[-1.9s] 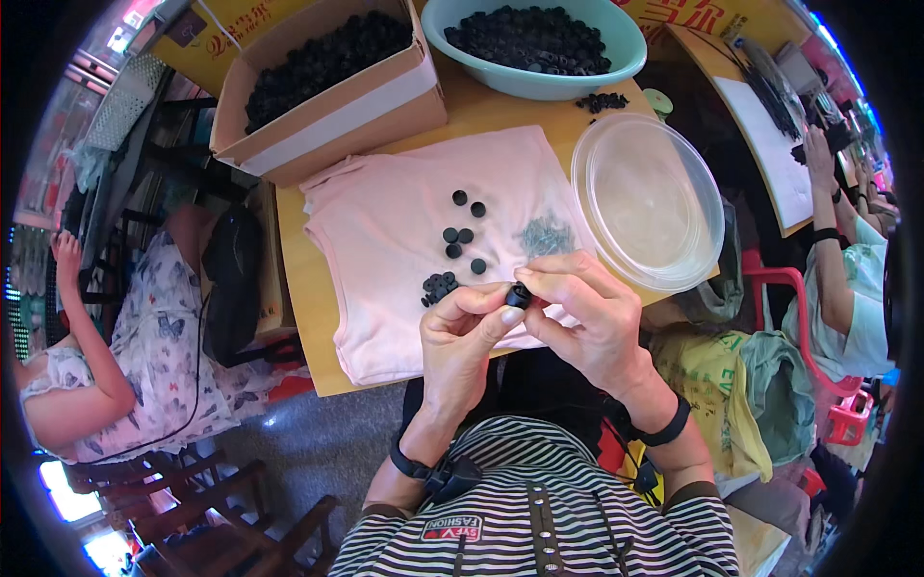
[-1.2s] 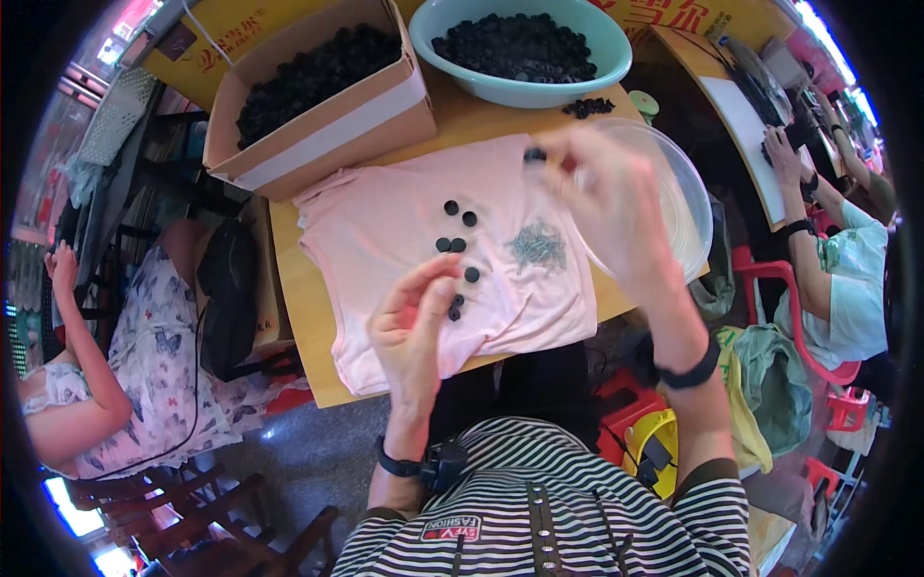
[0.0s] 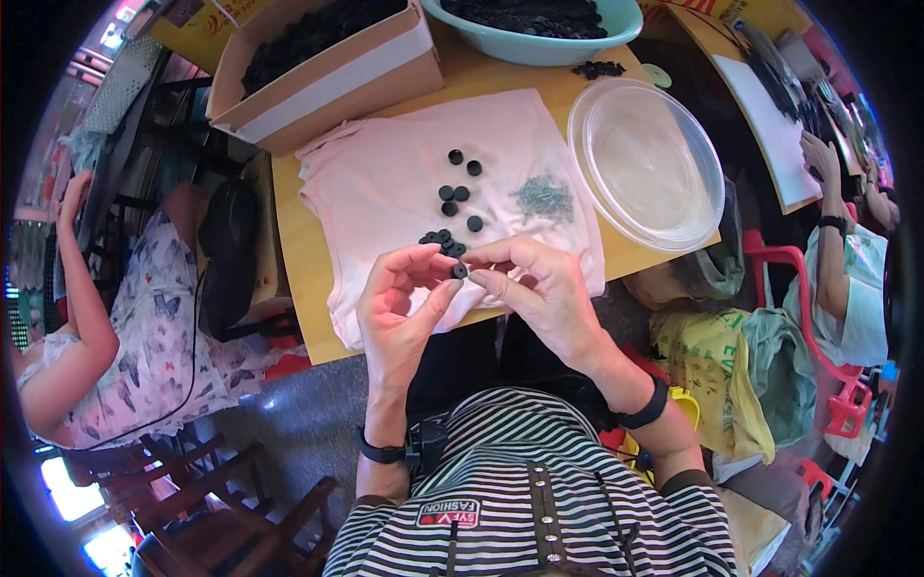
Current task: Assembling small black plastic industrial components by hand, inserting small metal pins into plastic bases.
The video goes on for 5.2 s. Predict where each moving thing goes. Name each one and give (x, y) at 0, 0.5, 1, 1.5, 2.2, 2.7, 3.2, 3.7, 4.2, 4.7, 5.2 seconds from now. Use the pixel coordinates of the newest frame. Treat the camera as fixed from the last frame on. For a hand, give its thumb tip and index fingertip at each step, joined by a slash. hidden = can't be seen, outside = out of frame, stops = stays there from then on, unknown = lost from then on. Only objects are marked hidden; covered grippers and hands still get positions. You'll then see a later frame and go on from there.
small black plastic insert: (459, 270) (535, 246) hidden hidden (544, 250) (529, 260) (525, 268) (523, 274) (535, 253) (554, 249) (561, 273)
round black plastic cap: (474, 224) (474, 224) (474, 224) (474, 224) (474, 224) (474, 224) (474, 224) (474, 224) (474, 224) (498, 237) (512, 277)
tiny metal pin: hidden hidden hidden hidden (529, 244) (521, 257) (515, 263) (515, 277) (525, 276) (536, 275) (549, 274)
left hand: (452, 284)/(432, 248) (508, 247)/(504, 233) (505, 222)/(509, 211) (513, 231)/(517, 223) (519, 245)/(519, 241) (511, 265)/(508, 250) (505, 276)/(500, 261) (509, 286)/(506, 272) (475, 252)/(472, 228) (493, 253)/(493, 231) (506, 291)/(504, 261)
right hand: (481, 279)/(475, 261) (538, 261)/(533, 241) (541, 279)/(536, 258) (540, 279)/(538, 265) (562, 257)/(543, 243) (550, 262)/(525, 249) (548, 270)/(524, 260) (545, 274)/(522, 264) (551, 260)/(532, 244) (574, 255)/(553, 239) (583, 282)/(561, 258)

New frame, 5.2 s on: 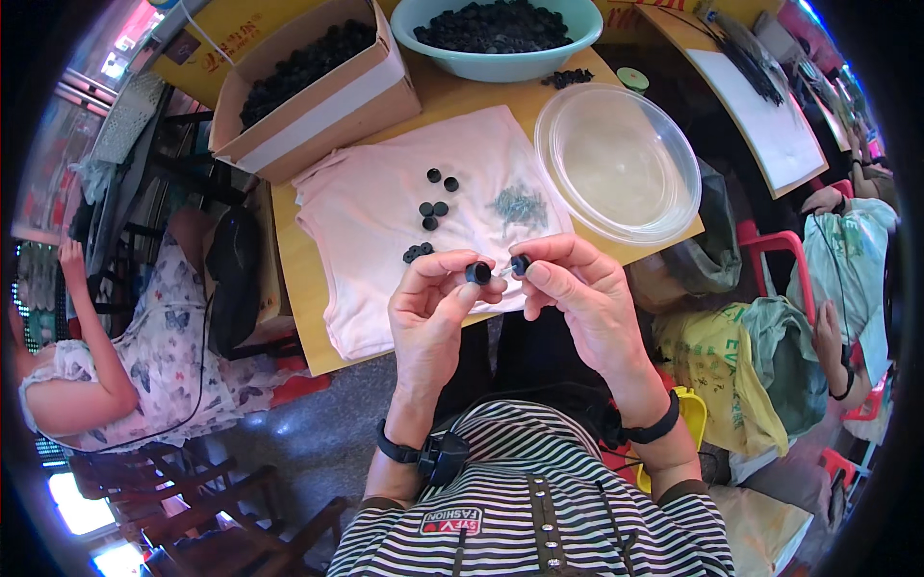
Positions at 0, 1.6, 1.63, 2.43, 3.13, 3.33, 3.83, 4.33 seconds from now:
small black plastic insert: (520, 264) (498, 260) (497, 259) (507, 261) hidden hidden hidden hidden
round black plastic cap: (478, 273) (488, 268) (488, 267) (500, 266) hidden hidden hidden hidden
small black plastic insert: hidden hidden hidden hidden hidden (414, 260) (399, 255) (448, 291)
left hand: (473, 286)/(469, 259) (487, 288)/(477, 257) (487, 288)/(476, 256) (497, 281)/(488, 266) (411, 271)/(407, 255) (416, 271)/(411, 252) (409, 269)/(401, 252) (447, 305)/(440, 278)
right hand: (541, 270)/(520, 251) (512, 272)/(507, 247) (511, 272)/(506, 247) (513, 279)/(510, 247) (517, 32)/(535, 19) (516, 47)/(529, 23) (466, 253)/(457, 228) (462, 284)/(449, 285)

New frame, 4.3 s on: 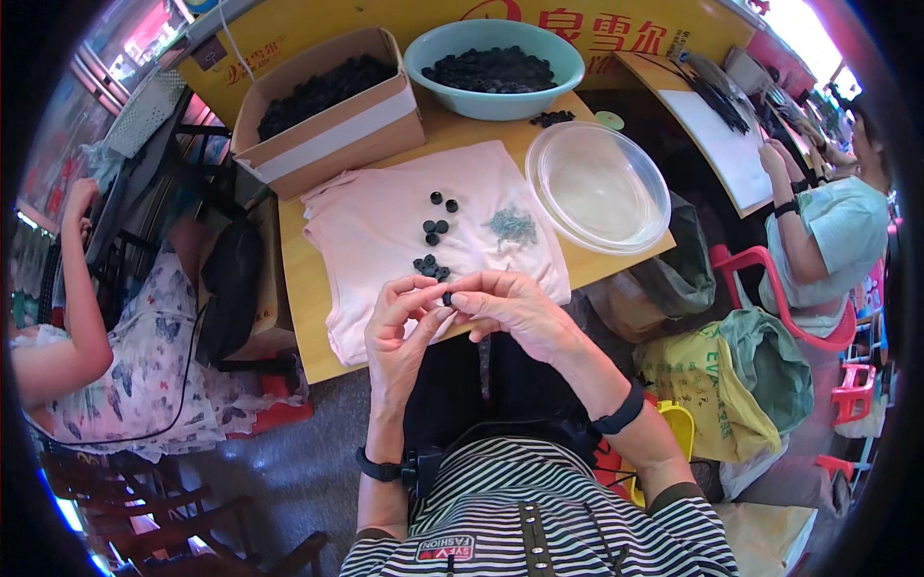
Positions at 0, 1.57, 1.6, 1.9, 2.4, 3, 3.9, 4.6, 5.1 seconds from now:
small black plastic insert: (449, 299) (501, 258) (500, 258) (494, 267) (493, 267) (495, 266) (517, 245) (497, 250) (494, 252)
round black plastic cap: (442, 226) (442, 226) (442, 226) (442, 226) (442, 226) (439, 238) (481, 257) (473, 260) (483, 261)
tiny metal pin: hidden (491, 260) (490, 260) (490, 262) (490, 266) (496, 260) (508, 249) hidden hidden
left hand: (448, 312)/(442, 287) (483, 272)/(480, 267) (482, 272)/(479, 268) (480, 279)/(481, 270) (481, 280)/(479, 267) (438, 251)/(433, 233) (475, 277)/(465, 250) (463, 278)/(457, 253) (479, 282)/(467, 253)
right hand: (463, 290)/(449, 295) (516, 253)/(497, 253) (515, 253)/(496, 253) (507, 265)/(495, 263) (507, 270)/(495, 259) (503, 277)/(496, 263) (539, 247)/(513, 236) (510, 266)/(508, 235) (511, 268)/(504, 234)

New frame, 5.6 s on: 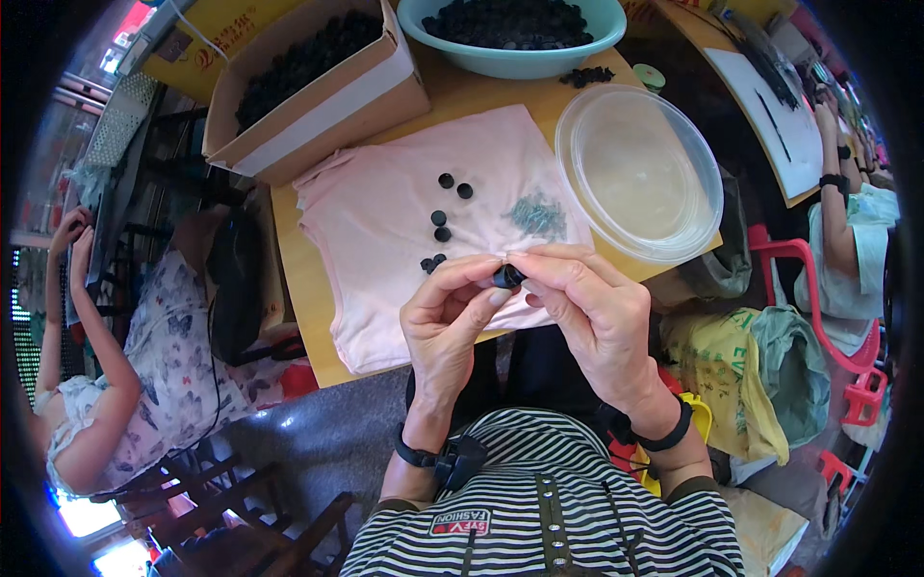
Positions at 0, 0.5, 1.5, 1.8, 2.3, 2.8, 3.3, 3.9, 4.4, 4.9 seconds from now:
small black plastic insert: (513, 274) (519, 273) (522, 270) (520, 278) (518, 286) (522, 298) (529, 311) (547, 296) (588, 151) hidden
round black plastic cap: (504, 277) (509, 275) (509, 277) (509, 285) (511, 293) (515, 307) (523, 320) (541, 303) (582, 149) hidden
left hand: (499, 297)/(487, 263) (504, 294)/(495, 259) (505, 298)/(497, 269) (506, 302)/(499, 275) (507, 309)/(501, 288) (511, 323)/(504, 302) (515, 333)/(508, 316) (528, 320)/(524, 297) (386, 275)/(396, 263) (397, 274)/(405, 264)
right hand: (538, 290)/(524, 256) (541, 288)/(528, 258) (535, 282)/(528, 258) (535, 286)/(530, 265) (538, 297)/(530, 269) (526, 317)/(528, 285) (534, 330)/(536, 308) (549, 315)/(552, 291) (585, 170)/(592, 131) (571, 68)/(571, 65)

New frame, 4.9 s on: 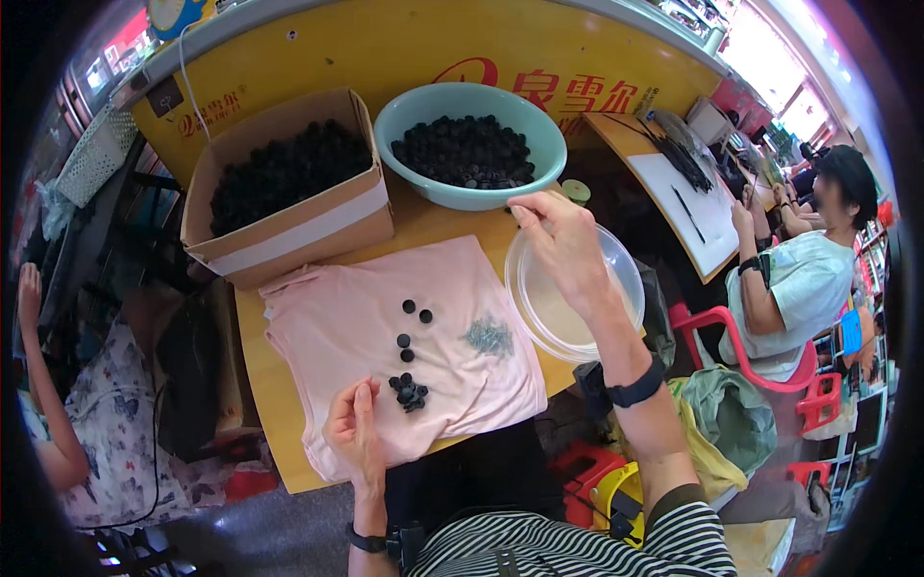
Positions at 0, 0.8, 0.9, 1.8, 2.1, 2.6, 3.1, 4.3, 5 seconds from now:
small black plastic insert: hidden hidden hidden hidden (422, 385) (477, 382) (475, 389) hidden (481, 381)
left hand: (362, 388)/(366, 379) (370, 404)/(372, 396) (370, 400)/(372, 392) (367, 379)/(366, 367) (379, 384)/(376, 369) (433, 357)/(432, 345) (447, 336)/(445, 331) (449, 365)/(447, 358) (448, 364)/(447, 359)
right hand: (523, 207)/(521, 202) (478, 165)/(470, 163) (482, 154)/(478, 144) (422, 357)/(411, 346) (437, 383)/(426, 370) (485, 393)/(480, 378) (481, 398)/(483, 387) (467, 367)/(473, 358) (478, 364)/(476, 349)

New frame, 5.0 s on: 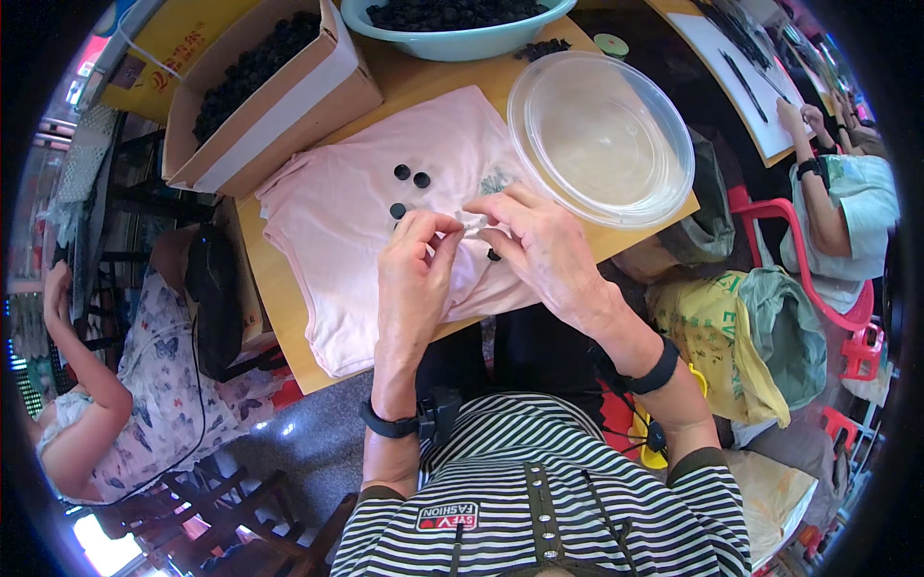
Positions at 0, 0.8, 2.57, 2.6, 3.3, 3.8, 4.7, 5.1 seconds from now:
small black plastic insert: (494, 254) hidden (493, 262) (492, 263) (492, 253) (476, 243) (479, 265) (485, 261)
round black plastic cap: (402, 228) (402, 228) (402, 228) (402, 228) (402, 228) (412, 231) (448, 276) (447, 282)
tiny metal pin: (466, 231) (464, 230) (482, 269) (481, 270) (472, 256) (466, 247) (471, 259) (473, 266)
left hand: (455, 235)/(453, 229) (460, 237)/(460, 223) (469, 285)/(464, 275) (470, 285)/(465, 275) (423, 271)/(411, 244) (415, 246)/(398, 233) (450, 293)/(439, 258) (453, 302)/(432, 276)
right hand: (489, 233)/(486, 215) (479, 240)/(482, 230) (515, 257)/(489, 251) (515, 258)/(490, 252) (507, 257)/(493, 243) (491, 255)/(479, 237) (503, 264)/(480, 246) (505, 267)/(487, 245)

